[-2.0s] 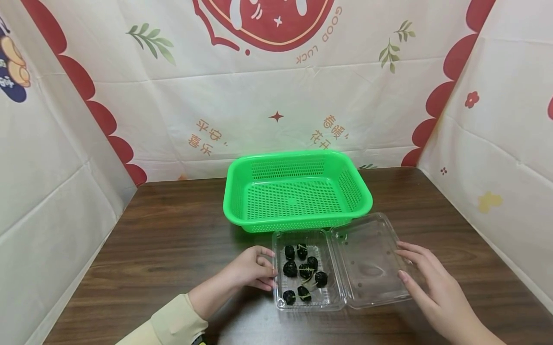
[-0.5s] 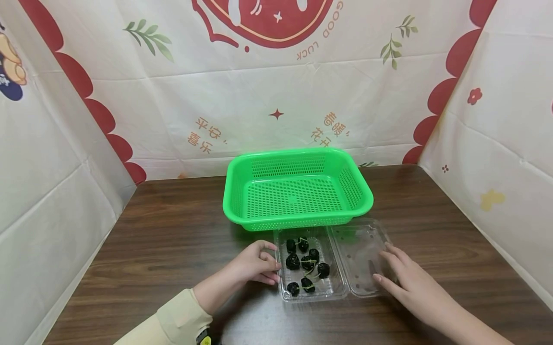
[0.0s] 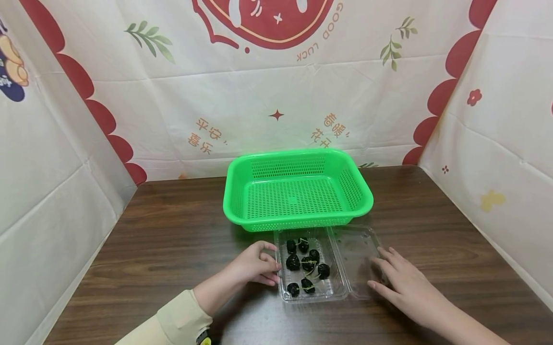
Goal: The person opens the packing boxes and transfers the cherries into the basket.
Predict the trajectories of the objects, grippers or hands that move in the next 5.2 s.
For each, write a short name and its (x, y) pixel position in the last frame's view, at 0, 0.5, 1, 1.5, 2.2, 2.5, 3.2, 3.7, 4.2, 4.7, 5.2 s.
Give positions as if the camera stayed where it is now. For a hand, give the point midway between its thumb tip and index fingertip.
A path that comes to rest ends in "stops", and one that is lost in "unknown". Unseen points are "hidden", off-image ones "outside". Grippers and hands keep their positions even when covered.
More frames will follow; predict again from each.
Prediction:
left hand: (288, 258) (283, 252) (277, 241) (278, 226) (260, 191) (252, 182) (240, 173) stops
right hand: (377, 270) (371, 260) (351, 249) (332, 248) (319, 245) (315, 241) (310, 238) (315, 238) (316, 240) stops

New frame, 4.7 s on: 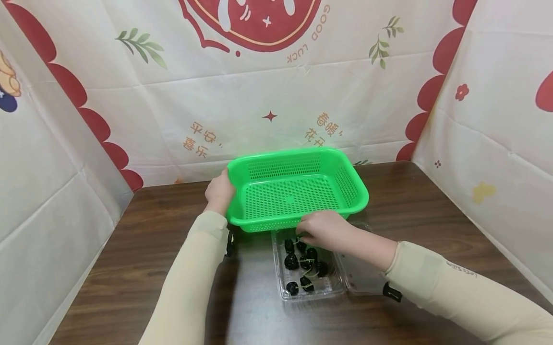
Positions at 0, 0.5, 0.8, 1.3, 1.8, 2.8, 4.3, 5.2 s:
pair of dark cherries: (296, 245) (295, 245) (295, 246) (298, 246) (297, 240) (301, 229) (307, 200) (314, 186)
right hand: (310, 240) (312, 241) (311, 240) (315, 239) (314, 233) (317, 219) (324, 188) (331, 174)

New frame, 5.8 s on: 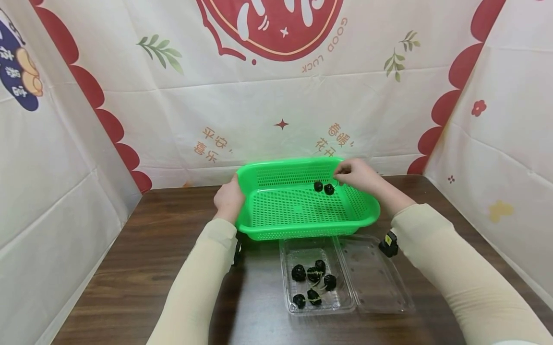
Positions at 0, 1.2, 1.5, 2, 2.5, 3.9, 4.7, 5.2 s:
pair of dark cherries: (324, 188) (331, 192) (332, 195) (334, 200) stops
right hand: (342, 177) (349, 183) (348, 186) (348, 189) (348, 192) (346, 189) stops

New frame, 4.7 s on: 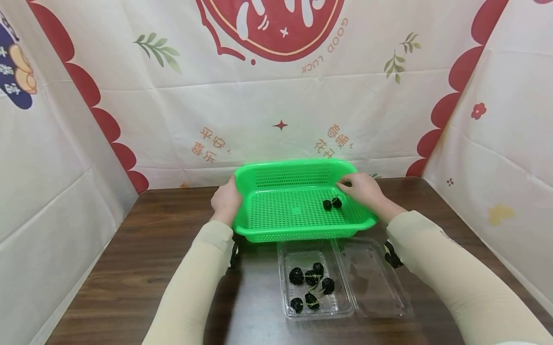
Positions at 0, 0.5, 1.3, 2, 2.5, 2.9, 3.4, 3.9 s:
right hand: (345, 186) (342, 189) (329, 212) (319, 244) (320, 266) (324, 276) stops

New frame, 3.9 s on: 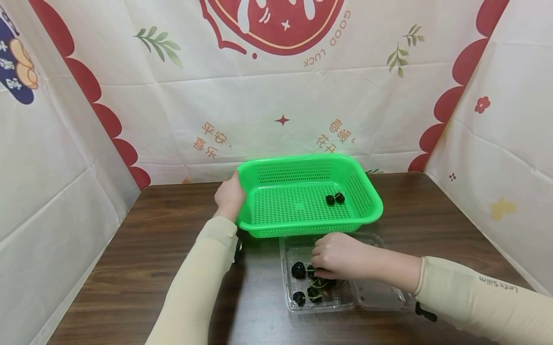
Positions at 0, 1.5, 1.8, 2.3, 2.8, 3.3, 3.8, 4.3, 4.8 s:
pair of dark cherries: (306, 271) (309, 265) (308, 255) (307, 239) (313, 218) (325, 203) (330, 201) (331, 201) (338, 202)
right hand: (329, 272) (328, 255) (328, 247) (327, 230) (335, 210) (345, 196) (351, 194) (351, 193) (356, 194)

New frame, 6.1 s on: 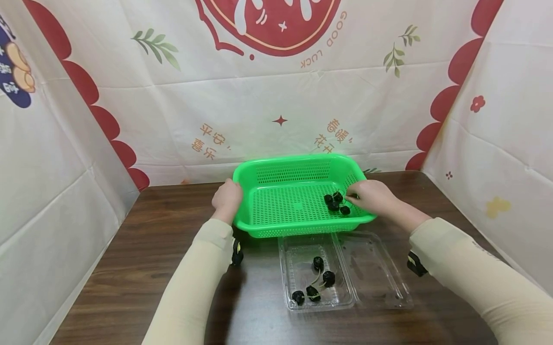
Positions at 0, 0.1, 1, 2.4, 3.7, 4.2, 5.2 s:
right hand: (356, 201) (355, 202) (359, 203) (346, 213) (322, 265) (318, 283) (319, 298)

